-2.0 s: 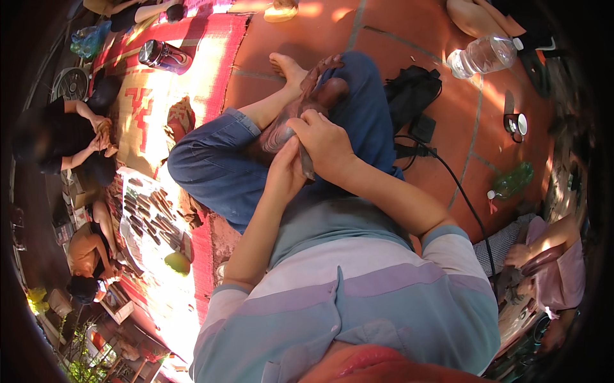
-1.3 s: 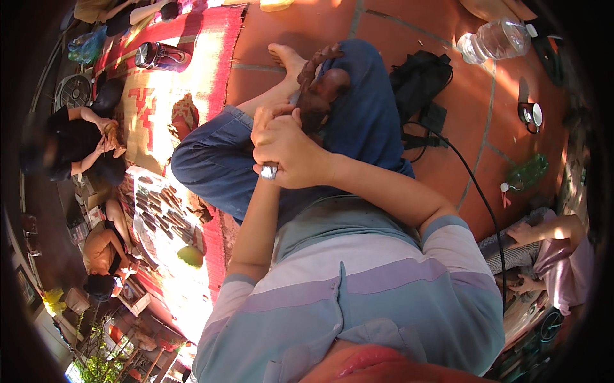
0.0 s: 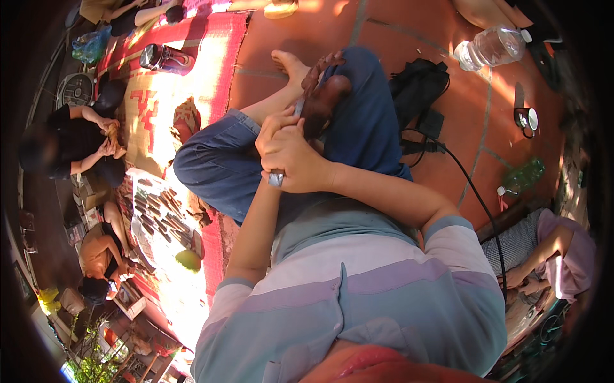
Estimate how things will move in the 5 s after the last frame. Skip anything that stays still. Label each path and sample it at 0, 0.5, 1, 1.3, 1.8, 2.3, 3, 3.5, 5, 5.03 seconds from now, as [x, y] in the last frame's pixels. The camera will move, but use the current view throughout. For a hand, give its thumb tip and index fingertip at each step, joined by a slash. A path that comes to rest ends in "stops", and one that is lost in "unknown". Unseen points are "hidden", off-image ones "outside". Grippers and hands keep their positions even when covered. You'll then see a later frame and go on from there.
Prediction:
flat metal scraper blade: [282, 158] [281, 152] [284, 156] [285, 161] [288, 147] [272, 149] [286, 156] [295, 150] [281, 154] [280, 156]
right hand: [265, 173]/[271, 168] [264, 170]/[272, 164] [264, 169]/[273, 165] [268, 172]/[275, 168] [268, 166]/[277, 162] [268, 147]/[271, 143] [270, 170]/[274, 167] [278, 173]/[287, 171] [266, 163]/[272, 162] [266, 163]/[271, 162]

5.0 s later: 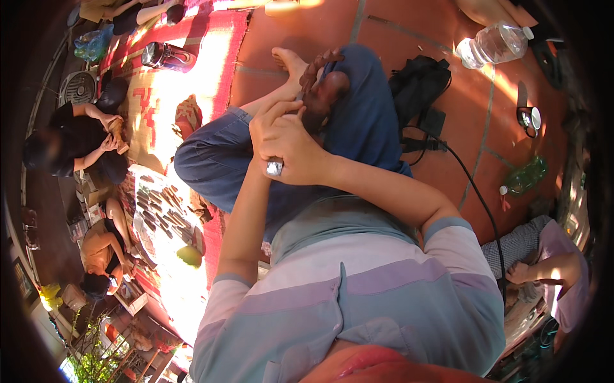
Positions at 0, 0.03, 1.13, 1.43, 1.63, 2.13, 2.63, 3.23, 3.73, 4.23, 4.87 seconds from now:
flat metal scraper blade: [279, 153] [278, 155] [263, 155] [270, 178] [276, 166] [284, 145] [285, 158] [322, 124] [172, 137] [166, 160] [157, 166]
left hand: [300, 118]/[296, 107] [300, 117]/[296, 107] [293, 115]/[290, 108] [294, 136]/[288, 128] [297, 131]/[290, 120] [306, 116]/[298, 100] [299, 125]/[297, 109] [294, 148]/[290, 145] [200, 148]/[196, 148] [184, 154]/[182, 154] [171, 166]/[170, 164]
right hand: [265, 162]/[270, 161] [264, 162]/[270, 160] [250, 159]/[256, 154] [254, 185]/[258, 179] [259, 184]/[262, 181] [268, 165]/[272, 161] [269, 175]/[275, 171] [291, 147]/[293, 135] [419, 73]/[443, 70] [420, 66]/[443, 66] [436, 104]/[456, 107]

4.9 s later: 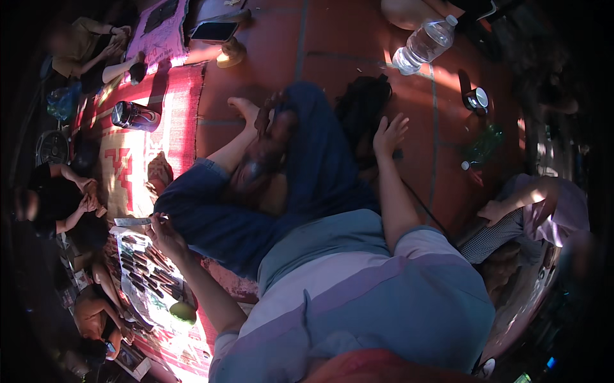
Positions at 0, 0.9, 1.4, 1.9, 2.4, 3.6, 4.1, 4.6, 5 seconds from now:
flat metal scraper blade: [137, 222] [135, 223] [136, 221] [136, 217] [142, 204] [255, 125] [322, 48] [290, 83] [316, 55]
dark carved wooden statue: [262, 156] [262, 156] [262, 156] [262, 156] [262, 156] [262, 156] [262, 156] [270, 146] [269, 145]
small black box with cable: hidden [382, 133] [376, 93] [371, 91] hidden hidden hidden hidden hidden
left hand: [151, 221]/[149, 219] [155, 220]/[151, 221] [154, 217]/[150, 218] [154, 214]/[152, 216] [166, 198]/[163, 200] [260, 158]/[257, 148] [207, 162]/[199, 151] [275, 179]/[247, 149] [274, 179]/[246, 148]
right hand: [383, 117]/[402, 115] [371, 138]/[394, 123] [367, 106]/[385, 79] [382, 76]/[392, 67] [371, 72]/[388, 67] [278, 99]/[254, 98] [288, 64]/[281, 64] [271, 107]/[271, 103] [284, 76]/[285, 74]

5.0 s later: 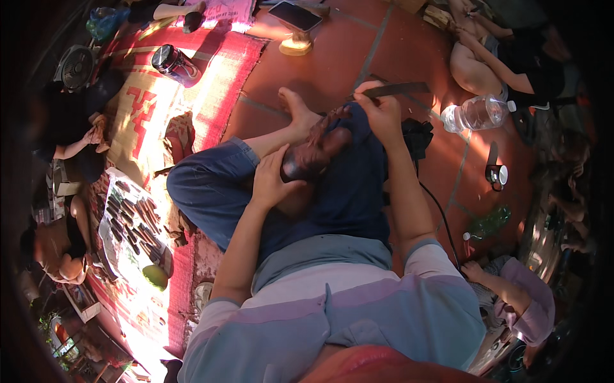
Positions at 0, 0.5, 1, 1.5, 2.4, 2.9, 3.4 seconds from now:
flat metal scraper blade: [393, 90] [383, 117] [357, 115] [343, 105] [383, 108] [337, 146] [316, 150]
dark carved wooden statue: [313, 153] [310, 155] [314, 153] [309, 155] [278, 181] stops
left hand: [301, 184]/[286, 145] [309, 178]/[294, 141] [309, 177]/[294, 141] [310, 176]/[296, 143] [351, 169]/[332, 134] [347, 157]/[351, 148] [319, 146]/[331, 143]
right hand: [356, 96]/[356, 94] [348, 124]/[353, 120] [339, 131]/[340, 122] [334, 123]/[335, 121] [356, 114]/[355, 110] [341, 187]/[338, 183] [425, 131]/[444, 140]

